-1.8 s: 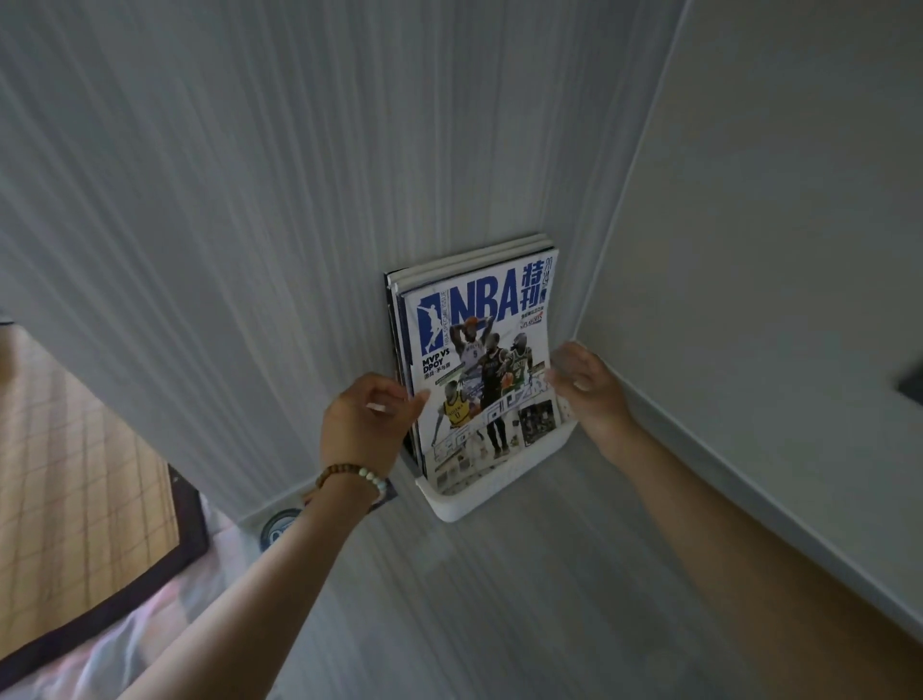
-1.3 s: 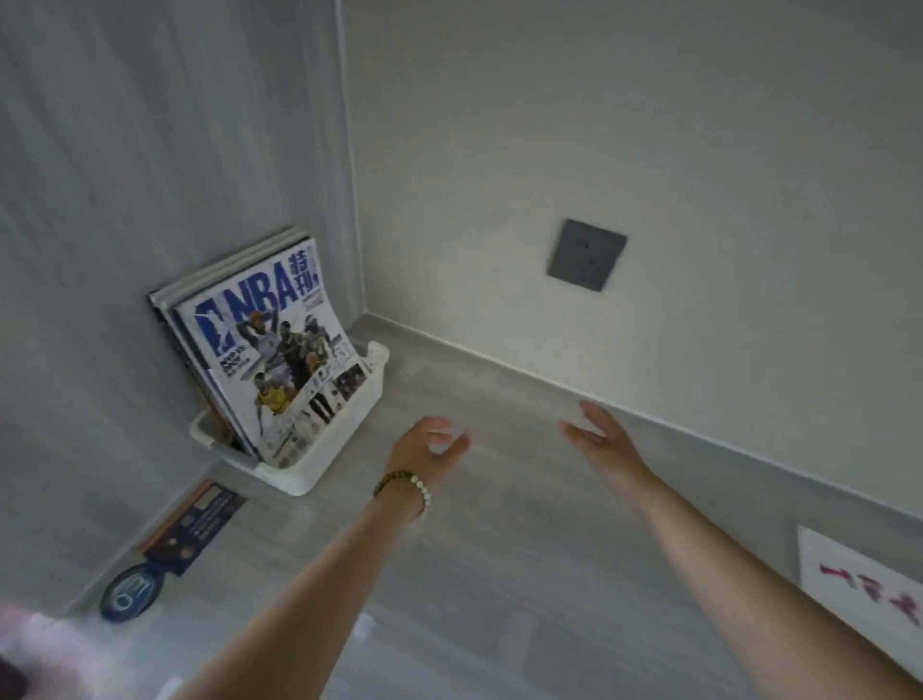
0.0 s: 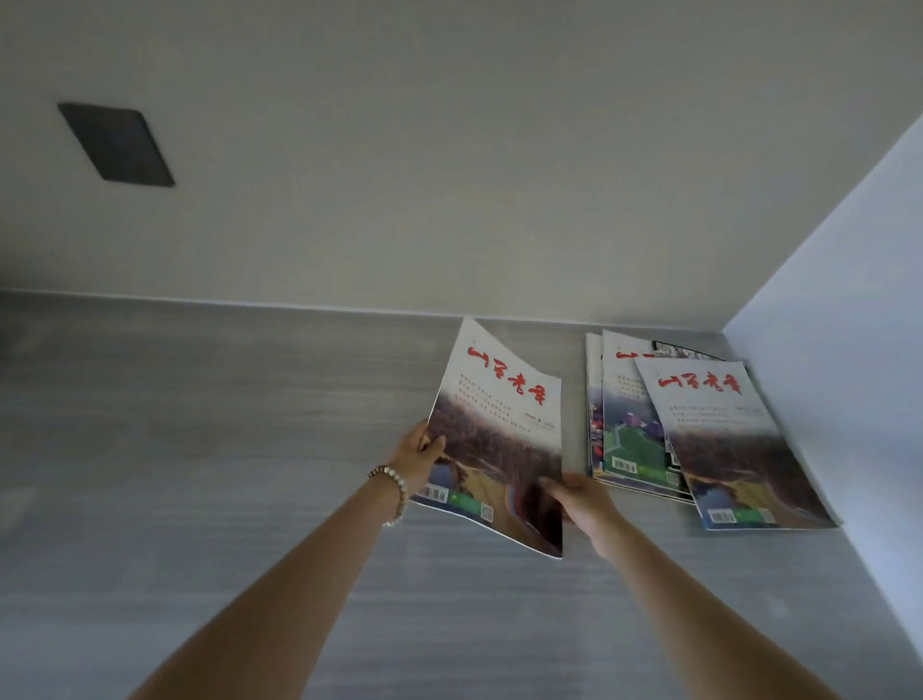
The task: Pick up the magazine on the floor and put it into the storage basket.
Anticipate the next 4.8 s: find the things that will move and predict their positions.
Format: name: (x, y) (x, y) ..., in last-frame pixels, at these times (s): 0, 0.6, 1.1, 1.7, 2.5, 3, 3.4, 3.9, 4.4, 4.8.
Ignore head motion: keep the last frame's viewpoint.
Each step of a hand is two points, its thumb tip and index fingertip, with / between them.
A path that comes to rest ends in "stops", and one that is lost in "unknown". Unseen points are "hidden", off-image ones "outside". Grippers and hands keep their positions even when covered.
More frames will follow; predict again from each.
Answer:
magazine with red title and autumn forest cover: (495, 440) (115, 367) outside outside outside stops
magazine with red title and autumn forest cover: (728, 440) (728, 440) (728, 440) (728, 440) (728, 440) (728, 440) (728, 440) (757, 440) (732, 436) (679, 433)
left hand: (440, 440)/(436, 430) (29, 407)/(58, 390) outside outside outside outside (411, 370)/(385, 348) (696, 433)/(660, 432) (687, 442)/(677, 459) (609, 436)/(608, 440)
right hand: (538, 480)/(541, 491) (221, 345)/(226, 318) outside outside outside (143, 314)/(190, 277) (572, 400)/(611, 374) (795, 476)/(817, 471) (768, 469)/(786, 461) (716, 459)/(724, 452)

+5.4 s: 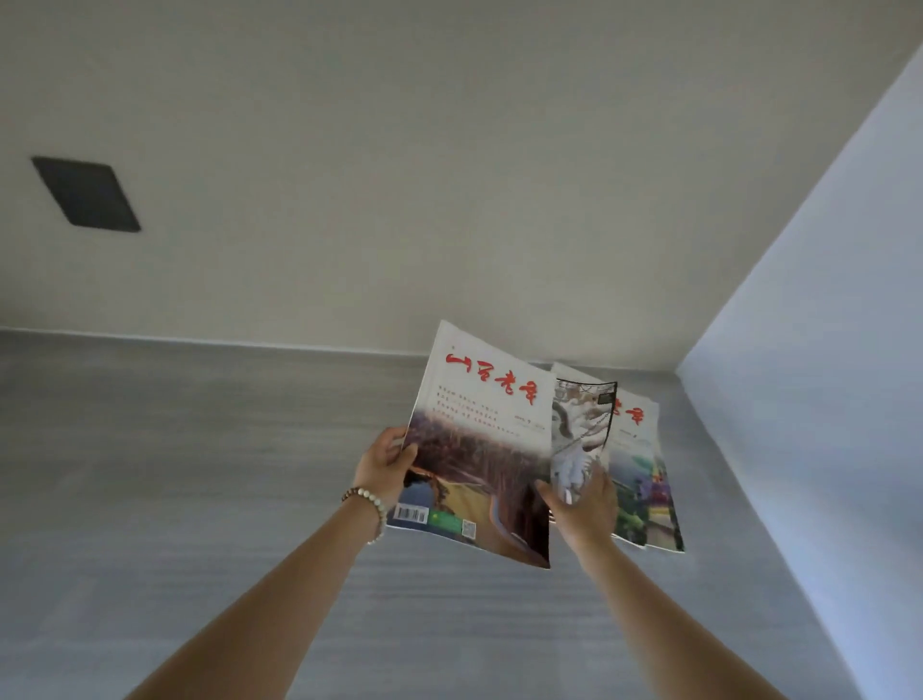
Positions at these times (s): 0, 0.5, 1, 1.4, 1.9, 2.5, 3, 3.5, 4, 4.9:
magazine with red title and autumn forest cover: (480, 445) (68, 422) outside outside outside outside stops
black-bordered magazine with woman on cover: (581, 433) (581, 433) (581, 433) (581, 433) (581, 433) (581, 433) (581, 433) (581, 433) (546, 449) (325, 352)
left hand: (413, 447)/(415, 434) outside outside outside outside outside outside (420, 449)/(401, 440) (513, 439)/(487, 433) (253, 358)/(242, 363)
right hand: (538, 478)/(595, 462) (183, 416)/(205, 413) outside outside outside outside (193, 417)/(231, 383) (543, 483)/(569, 463) (580, 445)/(598, 434) (354, 343)/(358, 342)

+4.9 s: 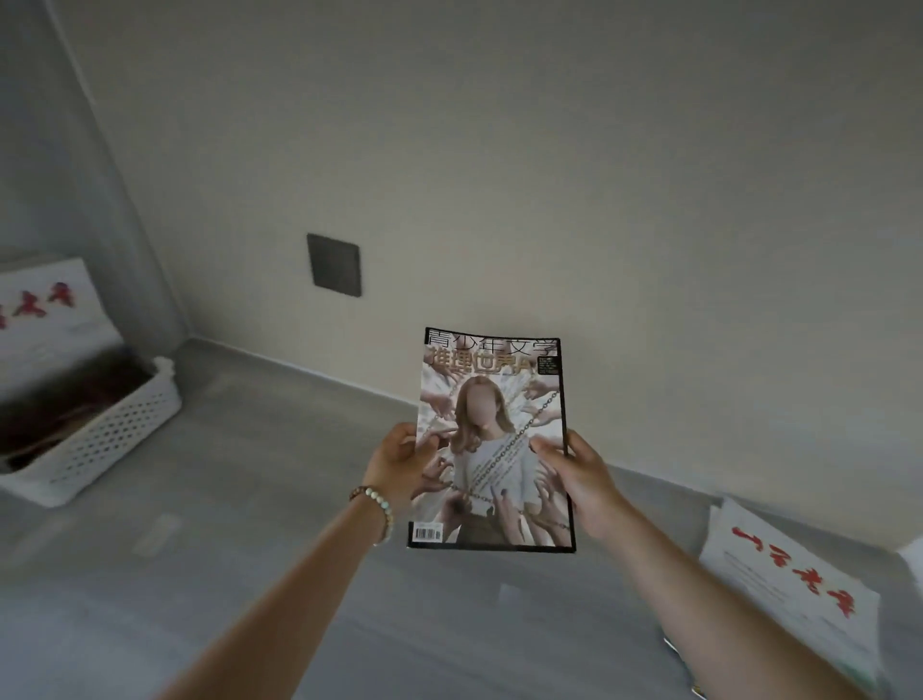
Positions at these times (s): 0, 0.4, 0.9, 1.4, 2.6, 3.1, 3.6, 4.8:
black-bordered magazine with woman on cover: (492, 440) (102, 353) outside (41, 382) hidden hidden hidden outside
magazine with red title and green pond cover: (793, 599) (793, 599) (793, 599) (793, 599) (793, 599) (765, 627) (786, 619) (49, 318)
left hand: (434, 437)/(427, 441) (25, 387)/(15, 384) outside outside (589, 511)/(553, 468) (719, 599)/(688, 580) (724, 591)/(724, 568) outside
right hand: (529, 443)/(531, 442) (173, 346)/(174, 350) (62, 307)/(59, 305) (93, 359)/(98, 361) (758, 589)/(790, 580) (835, 686)/(844, 698) (833, 661)/(849, 655) (132, 315)/(138, 300)

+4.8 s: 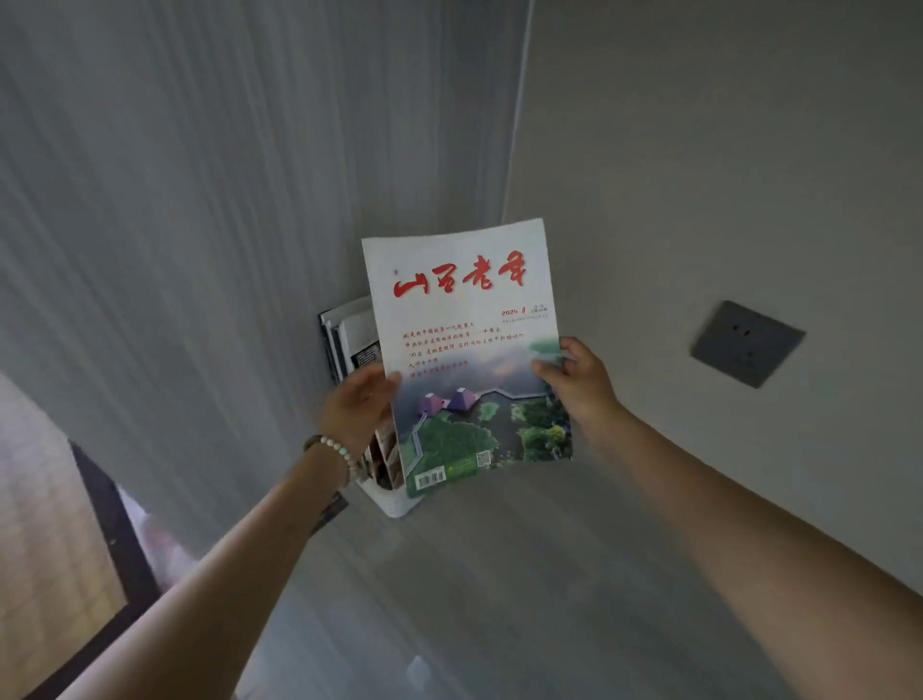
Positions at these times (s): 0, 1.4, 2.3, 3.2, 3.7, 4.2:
magazine with red title and green pond cover: (472, 358) (380, 370) stops
magazine with red title and red flags cover: outside outside outside outside (827, 606) (494, 358)
left hand: (399, 377)/(402, 373) (456, 450)/(416, 451) outside outside (759, 552)/(760, 540) (408, 378)/(408, 373)
right hand: (534, 367)/(538, 350) (590, 435)/(605, 404) outside outside outside/(910, 614) (556, 364)/(558, 350)

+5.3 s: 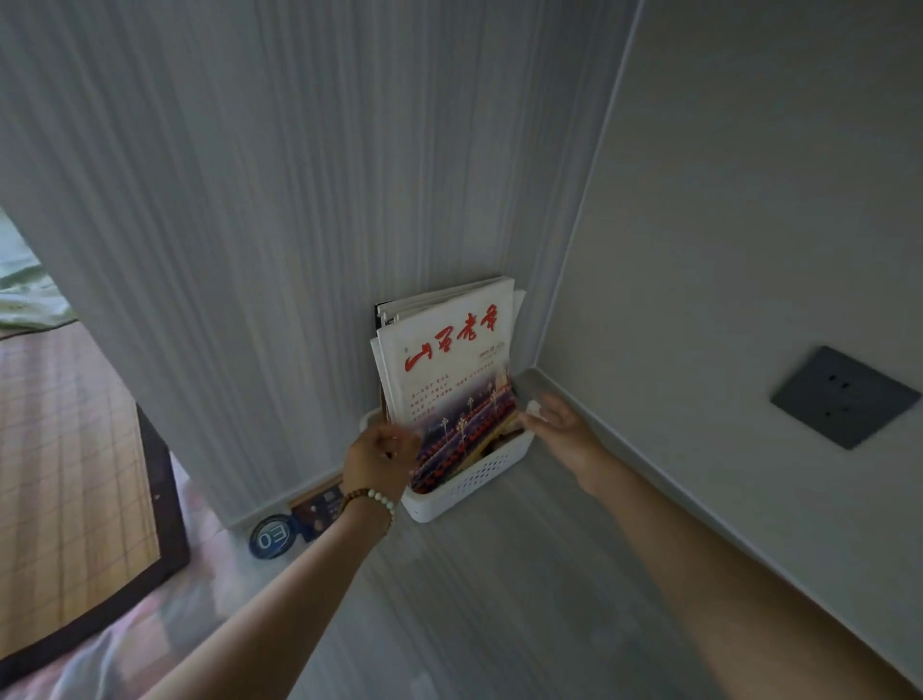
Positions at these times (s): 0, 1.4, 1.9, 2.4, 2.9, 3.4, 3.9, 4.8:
magazine with red title and green pond cover: hidden hidden hidden outside (715, 534) (473, 342) (459, 375) (457, 386)
stack of magazines including an NBA issue: (389, 312) (389, 312) (389, 312) (389, 312) (389, 312) hidden hidden (431, 290)
left hand: (420, 434)/(411, 439) outside outside outside (623, 546)/(629, 509) (406, 396)/(404, 389) (414, 419)/(384, 412) (435, 395)/(401, 367)

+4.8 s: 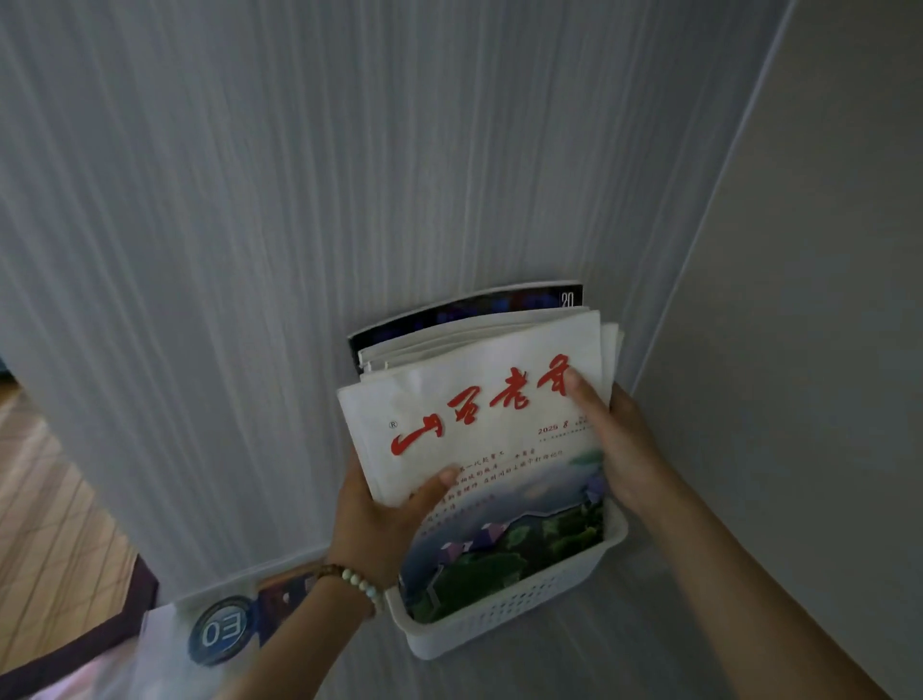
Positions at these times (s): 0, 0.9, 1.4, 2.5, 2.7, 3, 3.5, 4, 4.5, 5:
magazine with red title and green pond cover: (490, 462) (511, 488) (489, 470) (222, 575) (209, 556) (219, 551) (290, 525) (283, 535) (238, 523) (260, 532)
white plastic storage basket: (512, 599) (512, 599) (510, 604) outside outside outside outside stops
stack of magazines including an NBA issue: (469, 320) (484, 362) (458, 336) (139, 409) (113, 404) (123, 402) (190, 397) (202, 392) (125, 367) (173, 374)
left hand: (452, 472)/(416, 423) (466, 507)/(434, 421) (438, 515)/(393, 461) (110, 669)/(102, 592) (90, 639)/(88, 560) (90, 650)/(72, 571) (177, 617)/(155, 540) (183, 606)/(127, 522) (145, 574)/(104, 533) (156, 571)/(100, 514)
right hand: (562, 379)/(550, 373) (597, 397)/(575, 386) (566, 425)/(551, 420) (315, 582)/(364, 528) (303, 555)/(342, 519) (307, 562)/(335, 512) (367, 540)/(375, 509) (337, 544)/(371, 484) (292, 502)/(326, 435) (310, 523)/(375, 450)

